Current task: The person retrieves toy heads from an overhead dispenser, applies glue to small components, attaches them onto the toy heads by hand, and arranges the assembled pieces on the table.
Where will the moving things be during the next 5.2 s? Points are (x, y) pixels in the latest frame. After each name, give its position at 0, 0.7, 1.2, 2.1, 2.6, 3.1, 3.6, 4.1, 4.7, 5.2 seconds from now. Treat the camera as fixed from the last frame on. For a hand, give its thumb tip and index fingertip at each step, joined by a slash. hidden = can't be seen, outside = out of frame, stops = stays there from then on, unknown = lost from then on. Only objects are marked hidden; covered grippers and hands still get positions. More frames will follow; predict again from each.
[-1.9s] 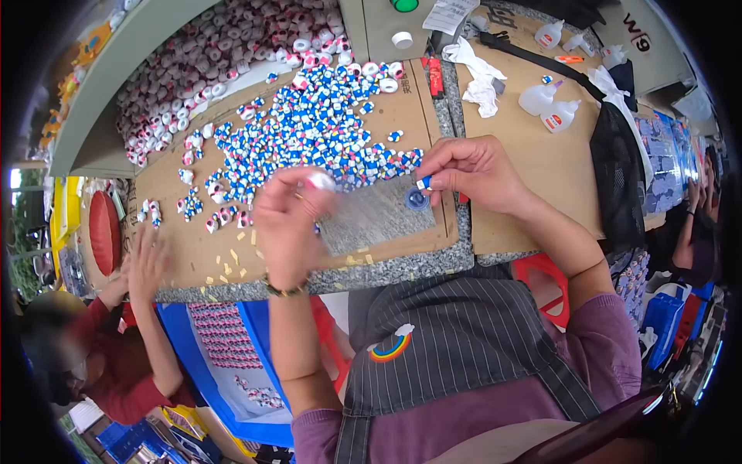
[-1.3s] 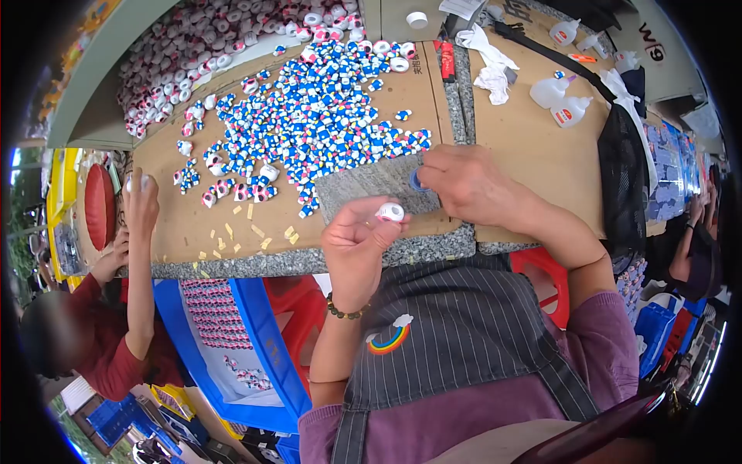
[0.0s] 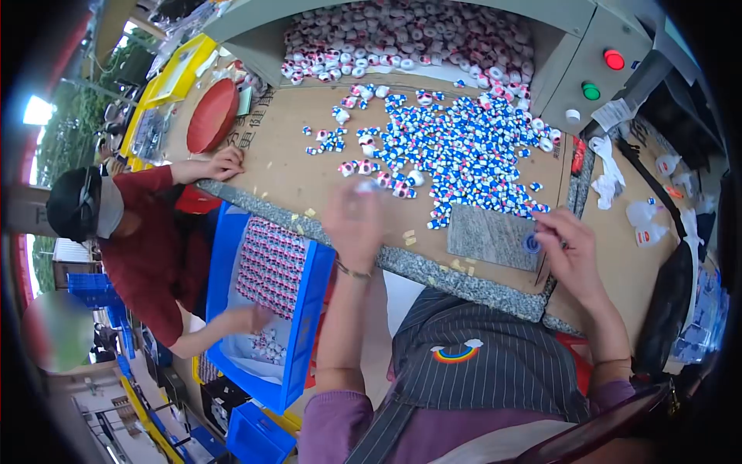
white and pink toy head: hidden hidden (506, 76) (505, 102) (517, 231) (524, 240) (493, 250) (449, 265) (437, 255) (358, 207)
small blue toy body: hidden (537, 181) (568, 201) (537, 241) (547, 234) (534, 241) (507, 250) (460, 267) (448, 257) (367, 202)
left hand: (370, 193)/(361, 180) (400, 131)/(401, 119) (491, 88)/(499, 82) (500, 99)/(508, 93) (517, 243)/(517, 220) (527, 252)/(526, 228) (500, 262)/(498, 240) (454, 276)/(451, 252) (443, 264)/(437, 243) (366, 208)/(360, 196)
right hand: (542, 234)/(539, 217) (544, 189)/(540, 180) (568, 203)/(565, 196) (545, 246)/(542, 242) (551, 237)/(552, 229) (537, 244)/(536, 239) (567, 292)/(573, 230) unknown

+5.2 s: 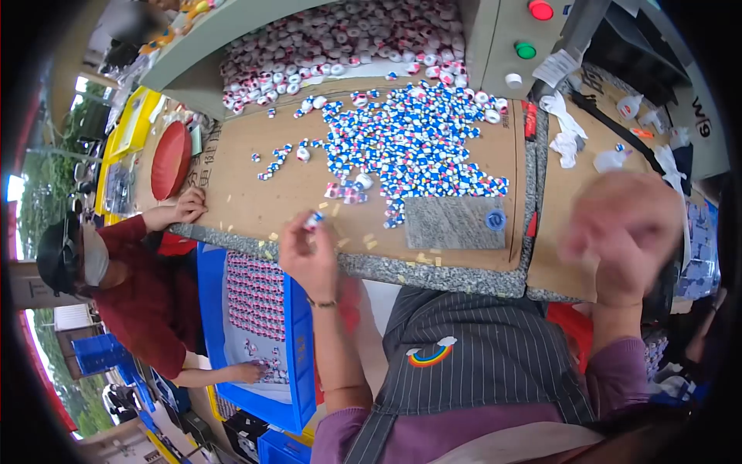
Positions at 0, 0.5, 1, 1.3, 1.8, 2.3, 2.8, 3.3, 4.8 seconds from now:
white and pink toy head: hidden hidden hidden hidden hidden (454, 185) (459, 235) (461, 234) (346, 214)
small blue toy body: hidden hidden hidden hidden (489, 153) (513, 196) (504, 220) hidden (357, 212)
left hand: (319, 223)/(310, 213) (302, 174)/(291, 156) (396, 87)/(411, 74) (407, 101)/(421, 89) (412, 105)/(421, 99) (444, 185)/(451, 171) (462, 244)/(458, 218) (466, 243)/(461, 221) (357, 217)/(345, 208)
right hand: (588, 232)/(587, 223) (506, 142)/(499, 119) (476, 132)/(457, 113) (477, 145)/(468, 134) (493, 156)/(481, 147) (515, 204)/(508, 197) (512, 224)/(507, 213) (508, 235)/(508, 225) (488, 156)/(481, 144)

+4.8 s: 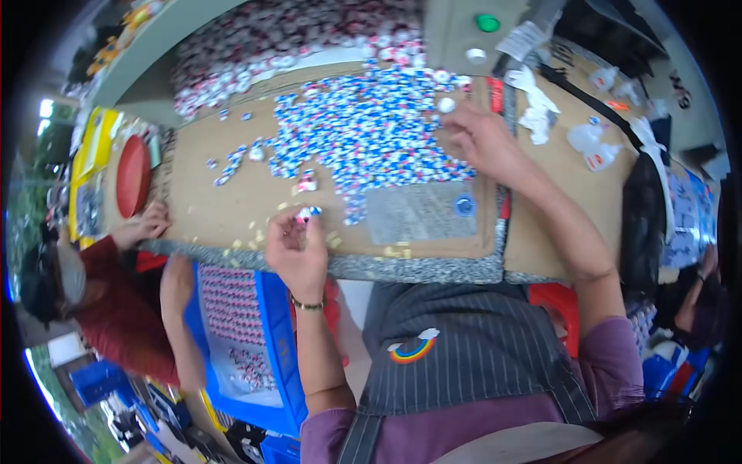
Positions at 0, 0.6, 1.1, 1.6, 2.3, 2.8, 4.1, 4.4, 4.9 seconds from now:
white and pink toy head: (304, 215) (282, 185) hidden hidden hidden hidden hidden hidden hidden
white and pink toy head: (446, 106) (446, 106) (433, 134) (413, 174) (443, 216) (411, 241) hidden hidden hidden
small blue toy body: hidden (480, 143) (484, 191) (475, 200) (460, 215) (417, 234) hidden hidden hidden
white and pink toy head: (256, 153) (256, 153) (256, 153) (256, 153) (256, 153) (256, 153) hidden hidden (189, 178)
pile of blue toy bodies: (369, 133) (369, 133) (369, 133) (369, 133) (369, 133) (369, 133) (348, 128) (345, 127) (348, 110)
left hand: (315, 217)/(302, 209) (291, 184)/(287, 173) (455, 101)/(455, 90) (415, 175)/(415, 161) (446, 223)/(442, 203) (412, 242)/(408, 226) (244, 156)/(237, 156) (261, 153)/(254, 150) (188, 176)/(188, 179)
right hand: (451, 138)/(443, 126) (479, 147)/(473, 145) (488, 197)/(489, 189) (478, 220)/(476, 210) (464, 217)/(462, 216) (420, 233)/(427, 237) (308, 105)/(297, 107) (272, 103)/(267, 102) (216, 146)/(212, 143)

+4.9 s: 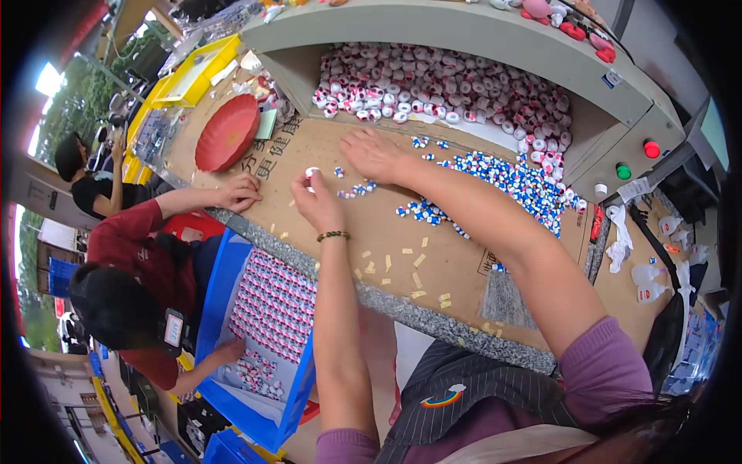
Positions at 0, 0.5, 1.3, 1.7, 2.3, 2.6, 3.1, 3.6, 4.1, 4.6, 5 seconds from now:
white and pink toy head: hidden hidden (451, 268) (509, 217) (432, 248) (409, 211) stops
small blue toy body: hidden hidden hidden (516, 229) hidden hidden hidden (415, 223) stops
white and pink toy head: (312, 174) (443, 142) (459, 144) (491, 199) hidden hidden hidden (445, 219) stops
white and pink toy head: hidden hidden hidden hidden (493, 210) (479, 211) (460, 213) (452, 208) stops
pile of blue toy bodies: (493, 191) (505, 222) (538, 229) stops
left hand: (316, 172)/(311, 174) (448, 143)/(439, 141) (461, 146)/(457, 139) (488, 208)/(491, 189) (439, 227)/(436, 200) (473, 241)/(475, 206) (453, 221)/(459, 202) outside outside outside/(563, 461) outside
right hand: (353, 159)/(349, 153) (459, 165)/(452, 154) (467, 275)/(472, 267) (520, 225)/(520, 219) (503, 200)/(493, 175) unknown

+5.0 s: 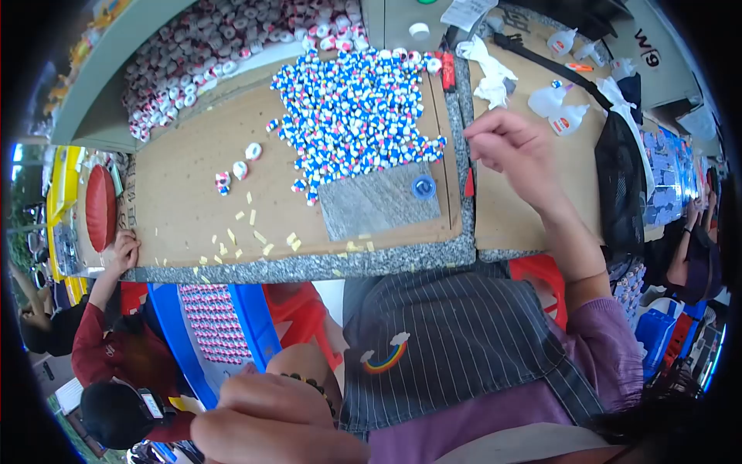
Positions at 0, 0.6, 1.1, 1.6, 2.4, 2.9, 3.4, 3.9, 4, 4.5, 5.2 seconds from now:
white and pink toy head: (240, 169) (240, 169) (239, 170) (383, 222) (408, 218) (390, 222) (234, 199) (235, 149) (236, 136) stops
small blue toy body: hidden (440, 147) (442, 154) (427, 187) (415, 207) (400, 216) (324, 180) (252, 149) (240, 143) stops
white and pink toy head: (253, 151) (253, 151) (253, 151) (253, 151) (253, 151) (253, 151) (253, 151) (299, 168) (349, 200) (401, 222) (406, 221)
small blue toy body: hidden hidden hidden hidden hidden hidden (420, 116) (441, 155) (436, 172) (418, 193) (414, 219)
left hand: outside (230, 249)/(226, 229) (241, 176)/(233, 162) (384, 226)/(383, 204) (414, 226)/(404, 204) (396, 226)/(387, 209) (248, 196)/(237, 182) (310, 167)/(302, 157) (356, 202)/(350, 187) (399, 227)/(398, 206) (412, 227)/(407, 209)
right hand: (474, 144)/(465, 132) (449, 147)/(437, 141) (452, 154)/(442, 149) (441, 196)/(435, 185) (424, 204)/(423, 204) (410, 209)/(406, 206) (420, 116)/(422, 109) (447, 153)/(442, 148) (444, 175)/(440, 167) (431, 194)/(427, 190) (425, 220)/(422, 223)

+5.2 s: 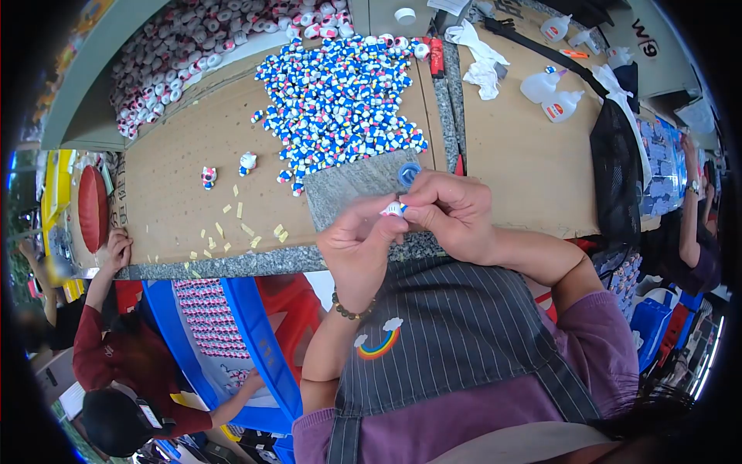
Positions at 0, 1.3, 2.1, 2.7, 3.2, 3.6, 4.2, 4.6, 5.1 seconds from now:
white and pink toy head: (392, 210) (210, 184) stops
small blue toy body: (402, 208) (211, 174) stops
white and pink toy head: hidden hidden (334, 200) (368, 198) (383, 202) (347, 205) (256, 166) (215, 148) (215, 148)
small blue toy body: hidden hidden (419, 164) (402, 181) (399, 198) (367, 201) (277, 170) (223, 153) (223, 153)
small blue toy body: hidden hidden hidden hidden hidden hidden hidden (440, 130) (408, 172)
left hand: (398, 217)/(392, 198) (292, 39)/(285, 25) (340, 211)/(330, 186) (373, 207)/(366, 183) (394, 212)/(382, 191) (366, 208)/(352, 189) (237, 132)/(231, 117) (388, 53)/(396, 44) (433, 56)/(435, 50)
right hand: (410, 209)/(407, 213) (422, 136)/(412, 130) (426, 166)/(416, 161) (413, 180)/(410, 177) (400, 199)/(401, 201) (395, 190)/(389, 190) (427, 111)/(418, 103) (450, 130)/(446, 120) (434, 187)/(430, 180)

